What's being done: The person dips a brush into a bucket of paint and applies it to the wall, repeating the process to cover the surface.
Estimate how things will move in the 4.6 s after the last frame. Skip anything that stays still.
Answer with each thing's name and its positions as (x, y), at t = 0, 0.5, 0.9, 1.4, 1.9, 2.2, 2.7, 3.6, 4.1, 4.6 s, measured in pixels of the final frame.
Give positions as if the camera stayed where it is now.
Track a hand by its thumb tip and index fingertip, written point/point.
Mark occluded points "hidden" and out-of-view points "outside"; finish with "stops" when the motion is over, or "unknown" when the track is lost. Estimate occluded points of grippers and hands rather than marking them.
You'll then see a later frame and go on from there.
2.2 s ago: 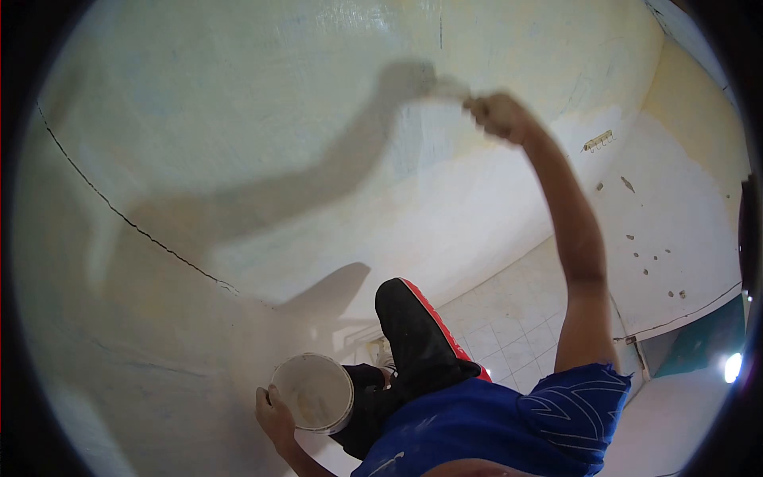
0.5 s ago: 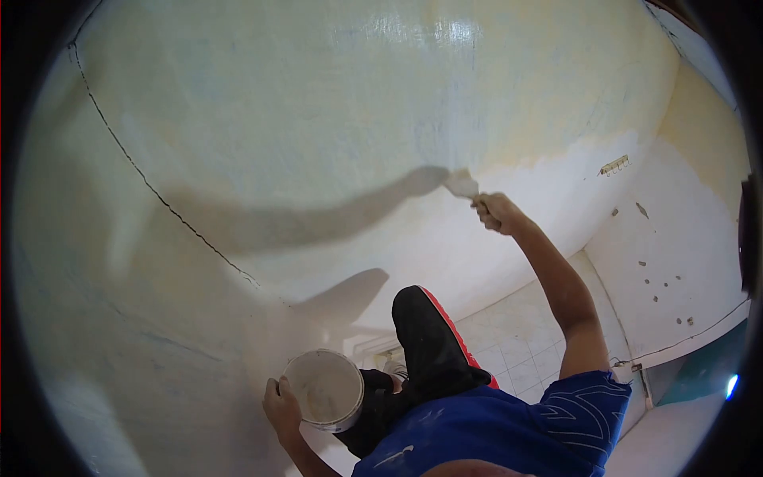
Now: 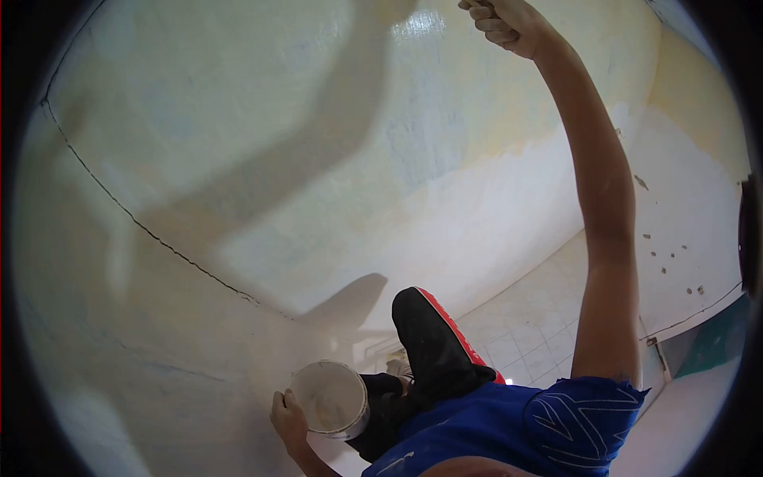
wide paintbrush: (475, 4) (468, 183) (465, 201) (462, 220) (472, 59) (442, 209) (431, 108) (399, 179) (399, 248) (376, 239)
right hand: (475, 1)/(471, 14) (482, 179)/(480, 188) (484, 11)/(478, 23) (469, 229)/(467, 230) (469, 63)/(464, 78) (449, 221)/(450, 233) (446, 130)/(443, 148) (411, 199)/(409, 215) (402, 252)/(402, 263) (382, 250)/(379, 263)

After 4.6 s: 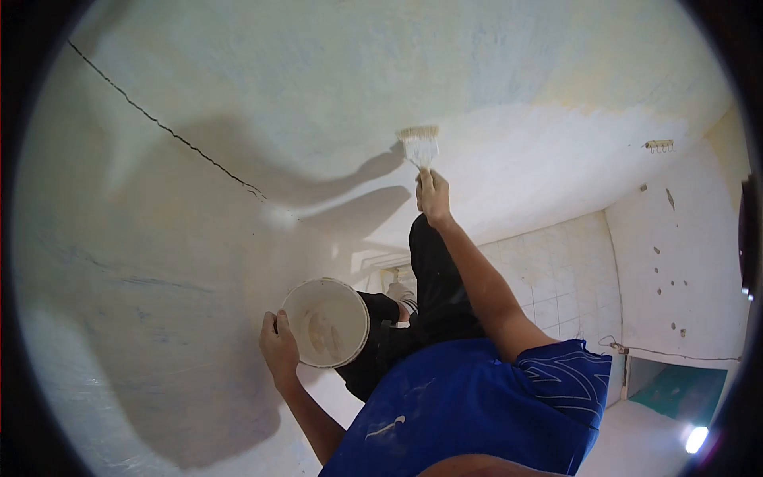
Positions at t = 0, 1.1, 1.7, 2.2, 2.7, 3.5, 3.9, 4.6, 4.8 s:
wide paintbrush: (421, 150) (315, 315) (329, 331) (331, 332) (342, 292) (347, 310) (344, 304) (350, 309) (348, 309)
right hand: (425, 164)/(418, 178) (346, 304)/(333, 296) (345, 326)/(344, 323) (347, 325)/(347, 323) (368, 287)/(364, 287) (375, 307)/(382, 322) (374, 297)/(370, 315) (378, 306)/(376, 321) (377, 307)/(374, 322)

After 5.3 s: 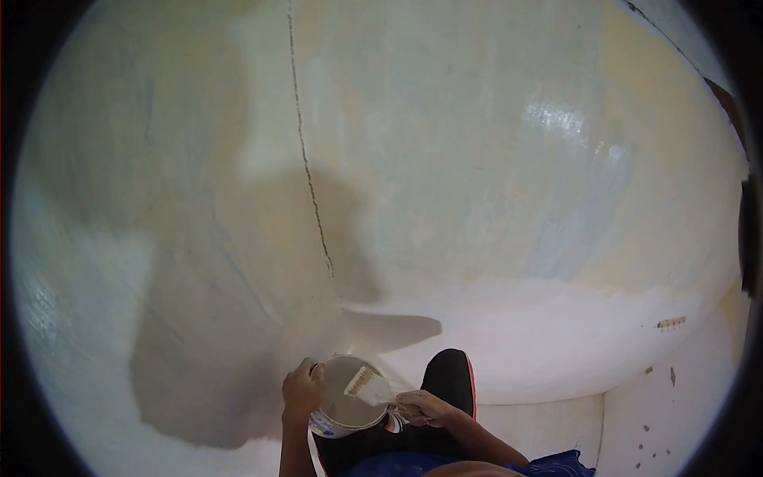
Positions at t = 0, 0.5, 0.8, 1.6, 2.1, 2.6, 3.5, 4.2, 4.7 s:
wide paintbrush: (373, 389) (372, 389) (373, 389) (373, 388) (372, 390) (376, 390) (447, 310) (588, 153) (646, 41)
right hand: (401, 397)/(393, 408) (400, 396)/(400, 408) (400, 396)/(402, 408) (401, 394)/(398, 406) (401, 395)/(394, 406) (402, 394)/(392, 407) (472, 335)/(460, 341) (659, 37)/(656, 26) (655, 46)/(650, 35)

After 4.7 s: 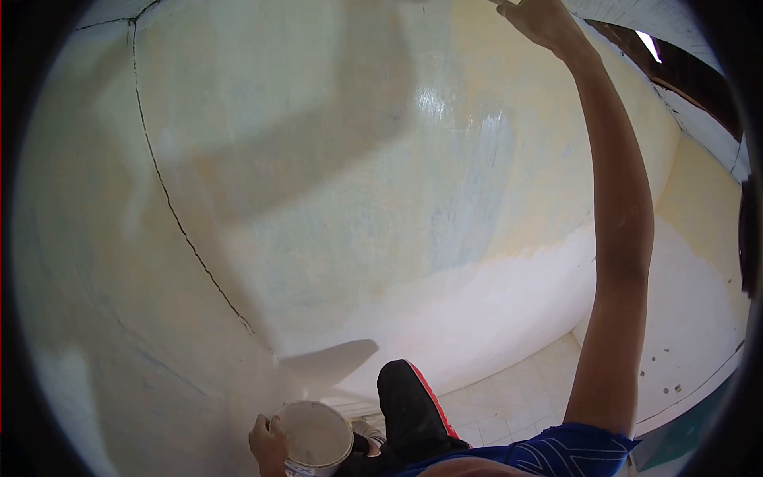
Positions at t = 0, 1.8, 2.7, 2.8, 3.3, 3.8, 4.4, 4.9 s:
wide paintbrush: (501, 4) hidden hidden hidden (455, 146) (477, 131) (500, 117) (504, 129)
right hand: (511, 6)/outside (519, 1)/outside (518, 41)/(517, 41) (512, 34)/(513, 30) (485, 147)/(485, 144) (510, 49)/(511, 46) (526, 119)/(522, 116) (514, 153)/(513, 145)

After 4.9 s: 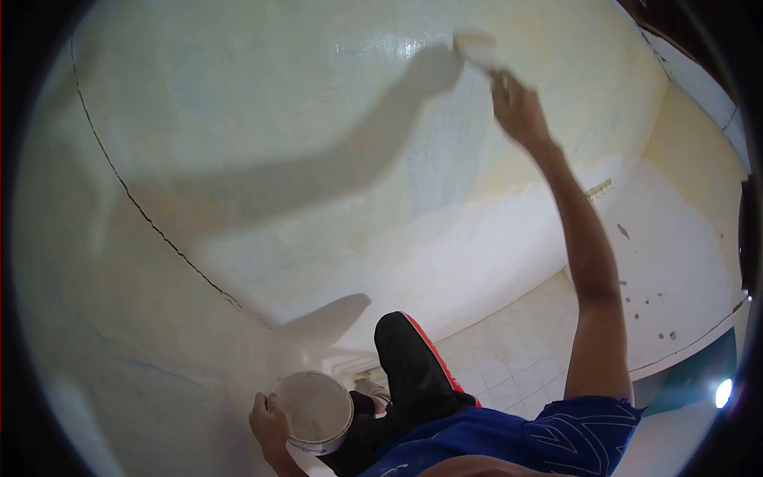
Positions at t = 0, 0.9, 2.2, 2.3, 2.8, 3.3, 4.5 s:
wide paintbrush: (480, 55) hidden (463, 178) (454, 225) (387, 295) (318, 402) (298, 425)

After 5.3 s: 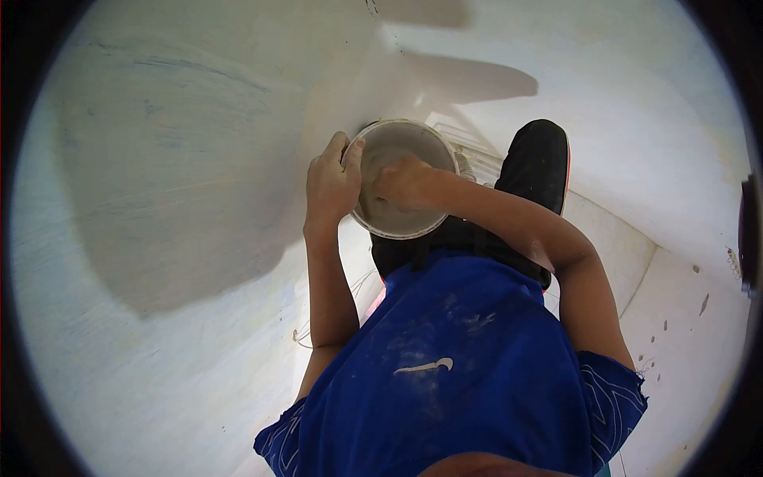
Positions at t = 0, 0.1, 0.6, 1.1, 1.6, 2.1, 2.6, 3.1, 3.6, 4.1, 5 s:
white paint bucket: (401, 179) (401, 178) (400, 178) (394, 179) (387, 190) stops
wide paintbrush: (379, 193) (382, 194) (390, 177) (455, 166) hidden hidden hidden hidden hidden hidden hidden
left hand: (359, 142)/(348, 158) (359, 143)/(348, 158) (355, 140)/(343, 157) (352, 140)/(340, 154) (346, 148)/(336, 158) (348, 150)/(338, 161) (347, 151)/(335, 163) stops
right hand: (395, 194)/(389, 190) (402, 197)/(395, 193) (421, 176)/(409, 168) (502, 174)/(484, 174) unknown

